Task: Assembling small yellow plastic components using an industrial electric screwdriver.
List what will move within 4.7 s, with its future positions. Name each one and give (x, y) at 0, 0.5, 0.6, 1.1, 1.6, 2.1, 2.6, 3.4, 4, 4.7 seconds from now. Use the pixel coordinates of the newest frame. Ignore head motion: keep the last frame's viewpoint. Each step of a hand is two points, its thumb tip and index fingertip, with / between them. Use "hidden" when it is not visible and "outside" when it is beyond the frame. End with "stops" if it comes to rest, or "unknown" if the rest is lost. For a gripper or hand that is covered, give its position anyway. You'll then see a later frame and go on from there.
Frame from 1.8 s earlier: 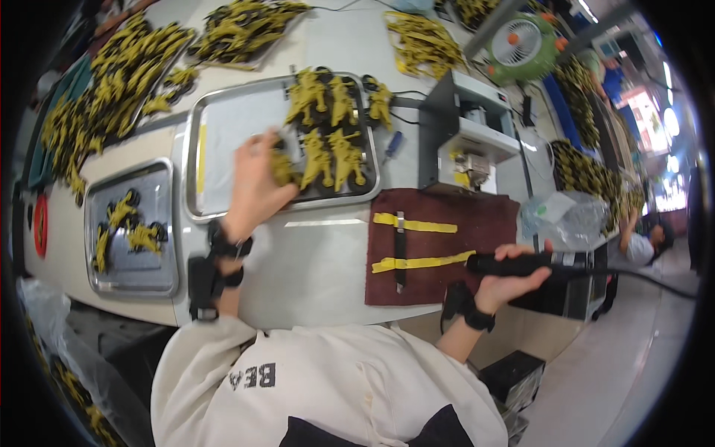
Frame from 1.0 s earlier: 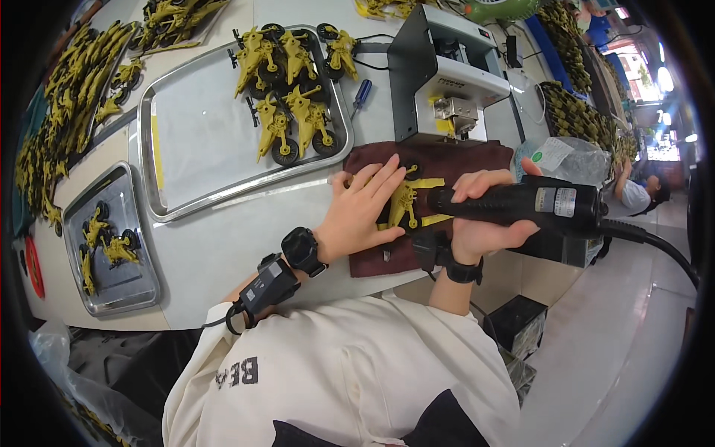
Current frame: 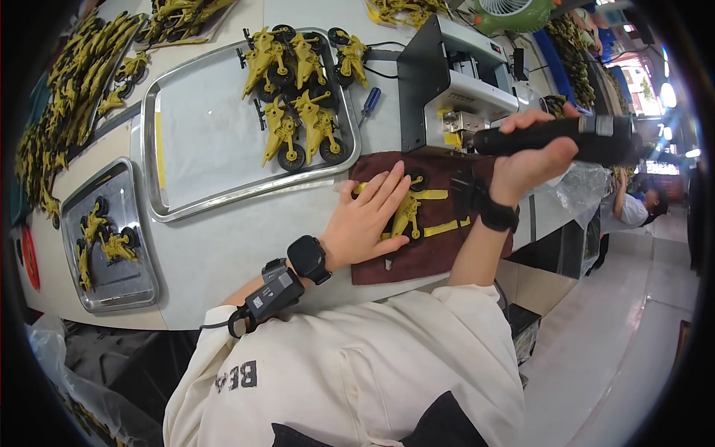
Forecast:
black electric screwdriver: (553, 139) (502, 202) (494, 190) (567, 169) (546, 186) (513, 210) (515, 213) (506, 216) (504, 219) (520, 213)
right hand: (580, 154)/(565, 107) (511, 232)/(494, 148) (499, 216)/(475, 147) (589, 182)/(590, 135) (582, 213)/(562, 139) (567, 256)/(543, 154) (567, 255)/(545, 159) (551, 261)/(530, 161) (545, 265)/(529, 167) (562, 258)/(546, 161)

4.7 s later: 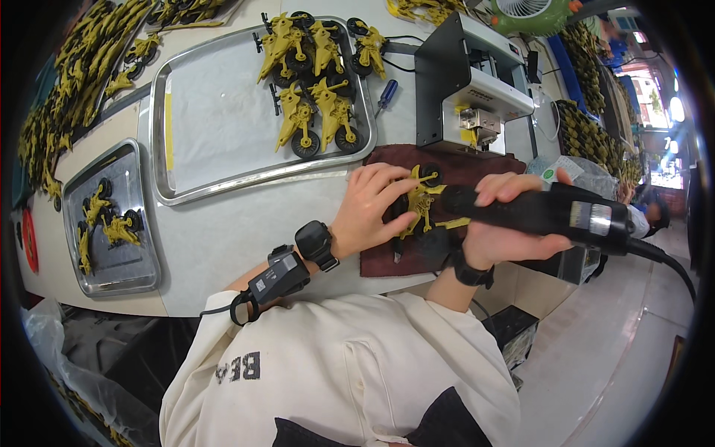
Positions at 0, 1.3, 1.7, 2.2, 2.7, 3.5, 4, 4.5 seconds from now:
black electric screwdriver: (534, 212) (578, 148) (527, 236) (523, 257) (511, 244) (546, 212) (514, 213) (507, 208)
left hand: (409, 217)/(416, 187) (413, 234)/(418, 182) (409, 237)/(419, 180) unknown
right hand: (573, 259)/(562, 163) (618, 170)/(598, 111) (542, 269)/(530, 187) (529, 296)/(528, 216) (506, 265)/(507, 209) (571, 232)/(550, 164) (561, 235)/(524, 168) (554, 218)/(515, 164)

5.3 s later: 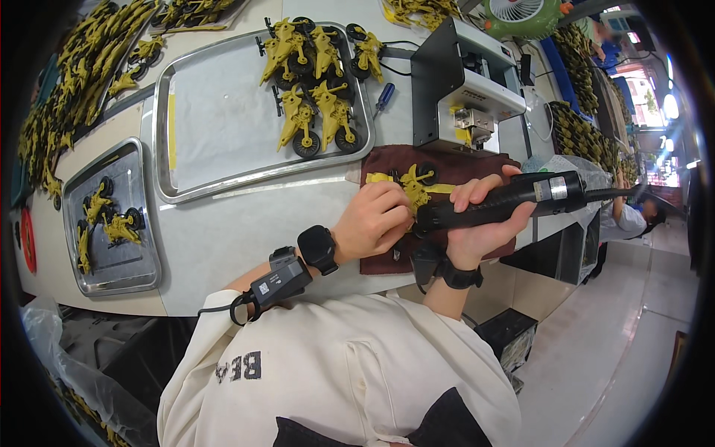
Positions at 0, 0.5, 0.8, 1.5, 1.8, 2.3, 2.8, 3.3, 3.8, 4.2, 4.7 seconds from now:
black electric screwdriver: (500, 202) (519, 217) (520, 214) (524, 217) (520, 224) (514, 236) (495, 245) (564, 200) (542, 183) (562, 238) (548, 235)
yellow toy motorcycle: (414, 194) (414, 197) (413, 197) (416, 197) (416, 197) (414, 206) (412, 204) (415, 202) (417, 203) (266, 180) (97, 258)
left hand: (404, 221)/(408, 215) (405, 216)/(400, 211) (408, 217)/(404, 207) (404, 216)/(412, 207) (404, 216)/(412, 208) (412, 234)/(427, 190) (402, 234)/(422, 184) (406, 232)/(422, 182) (408, 234)/(418, 177) (268, 217)/(233, 156) (299, 157)/(309, 103)
right hand: (539, 207)/(506, 164) (561, 237)/(533, 171) (563, 231)/(535, 171) (567, 236)/(540, 177) unknown

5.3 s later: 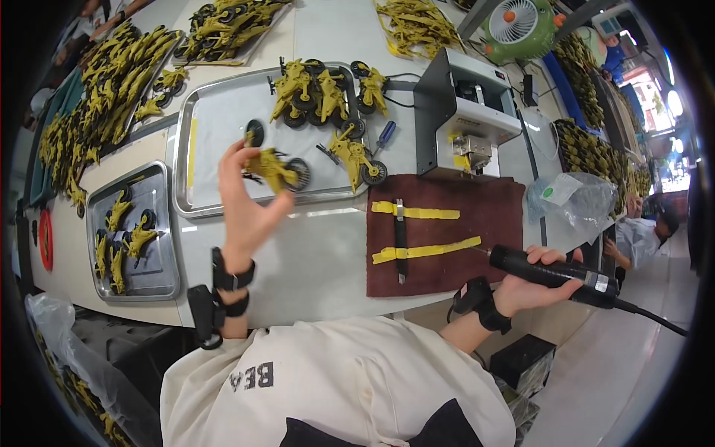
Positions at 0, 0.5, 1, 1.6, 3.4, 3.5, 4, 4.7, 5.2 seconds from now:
black electric screwdriver: (553, 275) (540, 225) (515, 189) (520, 191) (514, 209) (514, 208) (509, 218) (517, 235) (507, 212)
yellow toy motorcycle: (271, 168) (419, 231) (416, 234) (416, 232) (417, 225) stops
left hand: (282, 191)/(258, 151) (413, 260)/(423, 204) (410, 262)/(422, 208) (412, 258)/(424, 206) stops
right hand: (583, 285)/(579, 246) (564, 237)/(555, 183) (519, 186)/(513, 153) (530, 197)/(507, 164) (510, 224)/(513, 170) (509, 224)/(512, 169) (503, 230)/(497, 182) (517, 244)/(520, 187) (485, 215)/(493, 185)

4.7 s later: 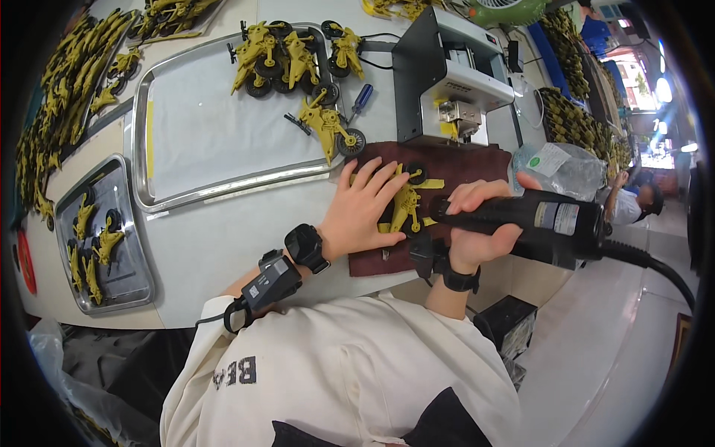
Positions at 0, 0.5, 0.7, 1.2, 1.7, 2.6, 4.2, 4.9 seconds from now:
black electric screwdriver: (520, 220) (508, 193) (505, 198) (543, 169) (508, 248) (544, 168) (530, 243) (554, 124)
yellow toy motorcycle: (406, 202) (406, 201) (403, 203) (405, 205) (405, 206) (403, 205) (82, 234) (82, 234)
yellow toy motorcycle: (326, 125) (326, 125) (326, 125) (326, 125) (326, 125) (326, 125) (328, 124) (402, 198)
left hand: (400, 234)/(408, 175) (398, 233)/(408, 176) (401, 231)/(409, 176) (400, 231)/(407, 177) (400, 231)/(409, 177) (401, 235)/(408, 176) (337, 166)/(334, 105) (400, 234)/(418, 189)
right hand: (523, 232)/(522, 166) (486, 196)/(491, 160) (502, 208)/(493, 160) (547, 179)/(539, 128) (501, 267)/(506, 205) (546, 170)/(544, 126) (547, 246)/(543, 205) (539, 107)/(549, 91)

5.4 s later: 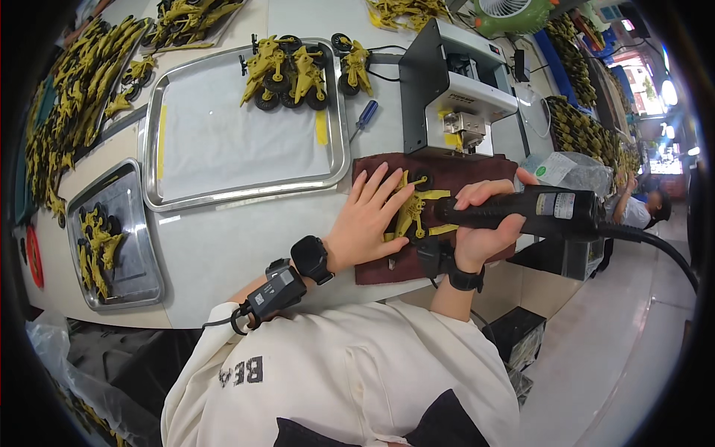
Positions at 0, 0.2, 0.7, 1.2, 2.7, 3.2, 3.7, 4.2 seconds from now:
black electric screwdriver: (520, 211) (514, 201) (508, 193) (556, 177) (550, 133) (502, 188) (543, 192) (572, 164)
left hand: (403, 240)/(413, 186) (403, 238)/(414, 186) (401, 238)/(415, 187) (406, 236)/(416, 188) (403, 238)/(420, 201) stops
right hand: (522, 223)/(518, 166) (512, 208)/(509, 159) (493, 196)/(496, 163) (567, 165)/(572, 141) (548, 113)/(556, 100) (485, 198)/(496, 143) (556, 193)/(548, 150) (589, 152)/(592, 128)

